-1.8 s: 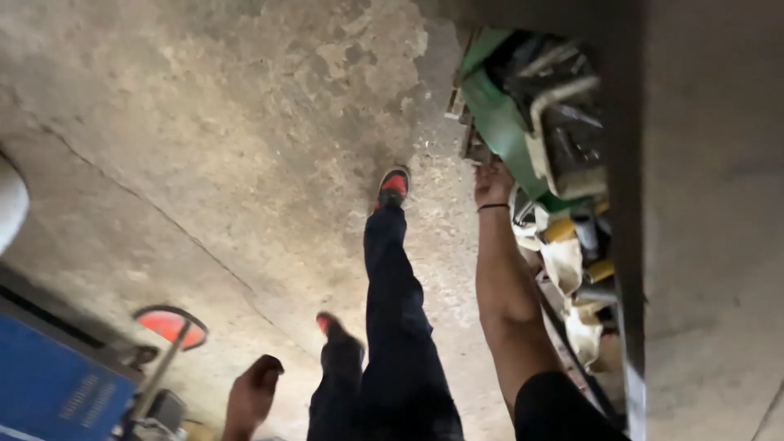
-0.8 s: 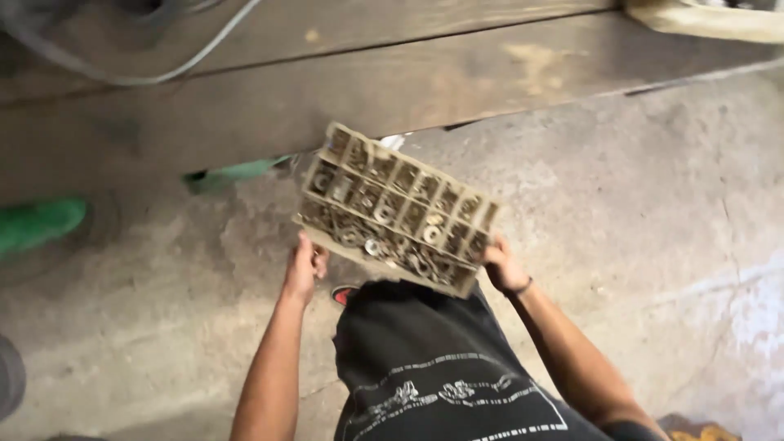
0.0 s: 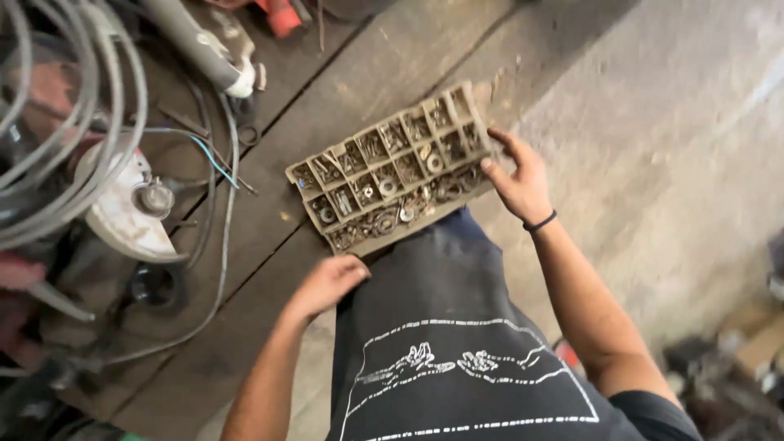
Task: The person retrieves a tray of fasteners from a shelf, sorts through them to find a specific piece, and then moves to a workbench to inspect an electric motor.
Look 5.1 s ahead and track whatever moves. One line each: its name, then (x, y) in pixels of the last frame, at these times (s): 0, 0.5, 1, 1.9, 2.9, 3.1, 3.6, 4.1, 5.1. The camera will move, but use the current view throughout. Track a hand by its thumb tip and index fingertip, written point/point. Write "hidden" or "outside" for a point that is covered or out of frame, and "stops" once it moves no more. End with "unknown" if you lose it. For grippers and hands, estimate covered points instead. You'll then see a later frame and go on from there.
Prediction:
small metal bolt: hidden hidden hidden hidden (324, 235) (328, 237) (321, 230) (353, 231) hidden
left hand: (365, 271)/(368, 271) (323, 219)/(325, 218) (333, 260)/(338, 247) (331, 253)/(340, 233) (315, 232)/(325, 226) (322, 232)/(330, 225) (310, 224)/(322, 225) (348, 233)/(356, 229) (372, 242)/(379, 230)
right hand: (483, 162)/(490, 129) (383, 252)/(370, 225) (373, 263)/(362, 237) (373, 275)/(376, 228) (384, 249)/(396, 210) (390, 244)/(414, 201) (403, 245)/(431, 201) (411, 237)/(434, 194) (424, 226)/(452, 183)

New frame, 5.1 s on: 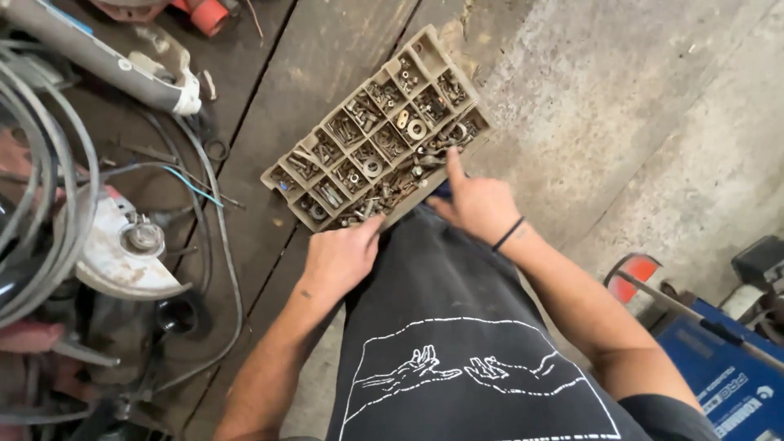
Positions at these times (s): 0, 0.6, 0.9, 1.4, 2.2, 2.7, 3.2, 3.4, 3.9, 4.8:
left hand: (377, 237)/(382, 222) (424, 205)/(421, 164) (405, 213)/(395, 196) (429, 208)/(421, 201) (318, 167)/(328, 163) (323, 162)/(332, 159) (326, 161)/(336, 158) (326, 160)/(336, 158) (294, 168)/(300, 163) (344, 189)/(340, 174)
right hand: (428, 208)/(449, 154) (462, 180)/(476, 128) (433, 212)/(444, 157) (456, 181)/(477, 130) (427, 209)/(432, 160) (441, 188)/(448, 144) (439, 197)/(443, 170) (445, 179)/(454, 136) (498, 97)/(481, 83) (451, 101)/(437, 88)

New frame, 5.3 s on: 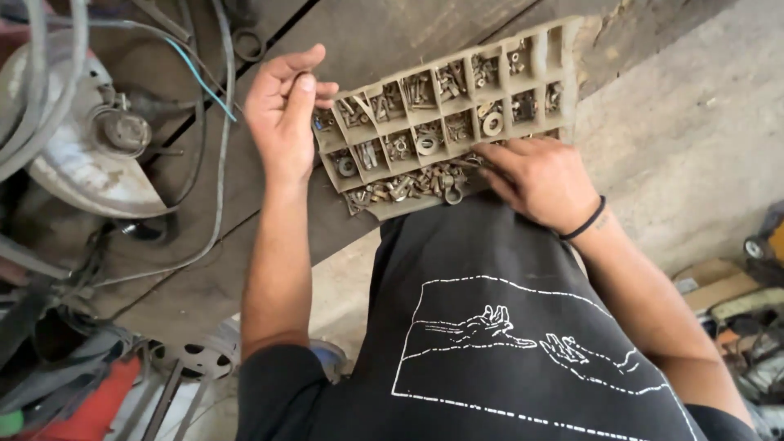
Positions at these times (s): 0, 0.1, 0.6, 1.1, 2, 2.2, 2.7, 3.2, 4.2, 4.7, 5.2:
left hand: (310, 78)/(311, 58) (319, 75)/(323, 59) (362, 43)/(379, 38) (361, 42)/(378, 36) (371, 30)/(359, 61) (373, 30)/(362, 62) (373, 29)/(363, 60) (374, 28)/(356, 67) (364, 168)/(373, 156) (366, 165)/(352, 170) (369, 180)/(361, 160)
right hand: (483, 171)/(479, 146) (472, 174)/(469, 144) (460, 170)/(476, 137) (457, 169)/(466, 120) (447, 166)/(446, 144) (430, 178)/(431, 125) (445, 174)/(451, 155) (426, 179)/(434, 129) (463, 187)/(463, 168) (494, 152)/(497, 105) (489, 141)/(490, 107)

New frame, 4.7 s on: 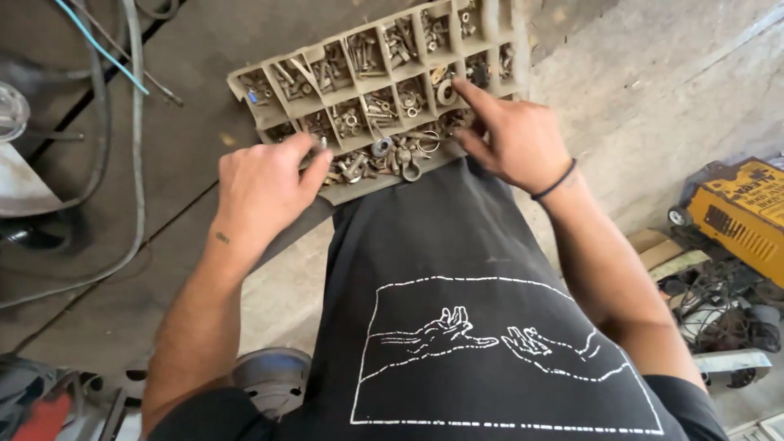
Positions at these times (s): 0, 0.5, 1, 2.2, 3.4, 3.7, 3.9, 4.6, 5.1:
left hand: (323, 150)/(307, 157) (326, 167)/(316, 146) (320, 193)/(312, 191) (315, 193)/(316, 180) (264, 112)/(278, 120) (270, 90)/(271, 107) (260, 107)/(264, 111) (238, 113)/(252, 117) (225, 108)/(243, 107)
right hand: (456, 131)/(456, 81) (450, 120)/(449, 84) (423, 153)/(408, 131) (336, 129)/(342, 121) (351, 159)/(361, 146) (391, 138)/(396, 127) (414, 135)/(419, 123) (459, 135)/(458, 127) (454, 135)/(451, 125)

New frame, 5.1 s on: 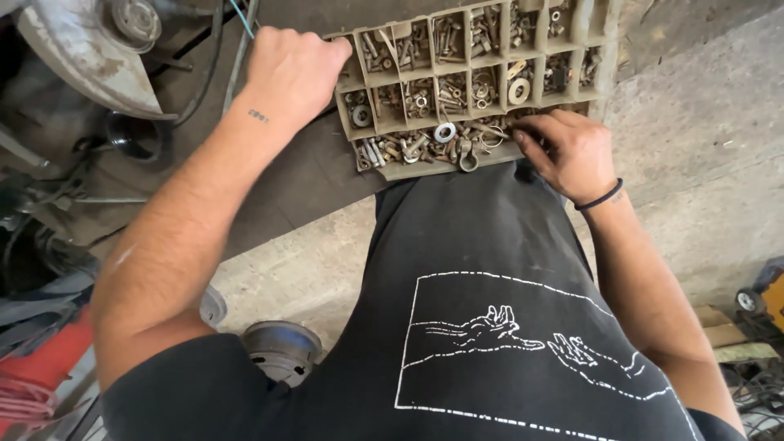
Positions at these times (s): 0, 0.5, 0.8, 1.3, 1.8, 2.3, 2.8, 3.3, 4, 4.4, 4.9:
small metal bolt: hidden hidden hidden hidden hidden hidden hidden (484, 158) (489, 171) stops
small metal nut: hidden hidden hidden hidden hidden hidden hidden (497, 151) (505, 158) (497, 176) (501, 172)
left hand: (308, 67)/(324, 70) (311, 79)/(332, 56) (320, 70)/(320, 74) (344, 80)/(335, 78) (321, 84)/(336, 84) (319, 90)/(323, 85) (389, 120)/(393, 121) (471, 154)/(484, 149) (484, 171)/(507, 135) (486, 168)/(513, 128) (490, 177)/(511, 107)
right hand: (517, 133)/(516, 124) (514, 132)/(515, 122) (512, 131)/(514, 122) (513, 128)/(516, 121) (512, 128)/(513, 120) (511, 126)/(513, 118) (496, 158)/(496, 143) (492, 172)/(495, 154) (508, 164)/(511, 150) (504, 181)/(508, 167) (511, 175)/(509, 163)

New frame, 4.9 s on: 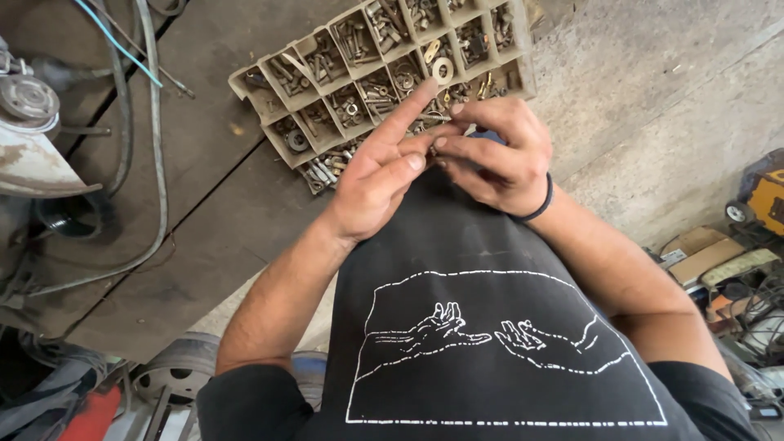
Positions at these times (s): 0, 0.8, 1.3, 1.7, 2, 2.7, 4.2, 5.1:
small metal bolt: (430, 156) (442, 159) (447, 156) (453, 162) (470, 181) (477, 188) outside hidden
small metal nut: (435, 152) (446, 162) (451, 158) (456, 164) (472, 181) (478, 188) outside hidden
left hand: (427, 160)/(429, 84) (436, 162)/(442, 114) (447, 164)/(444, 131) (459, 164)/(456, 127) (479, 195)/(469, 151) (476, 186)/(488, 175) outside outside
right hand: (445, 153)/(440, 142) (441, 166)/(443, 147) (457, 159)/(449, 151) (455, 162)/(450, 157) (472, 194)/(468, 174) (479, 196)/(470, 186) outside outside

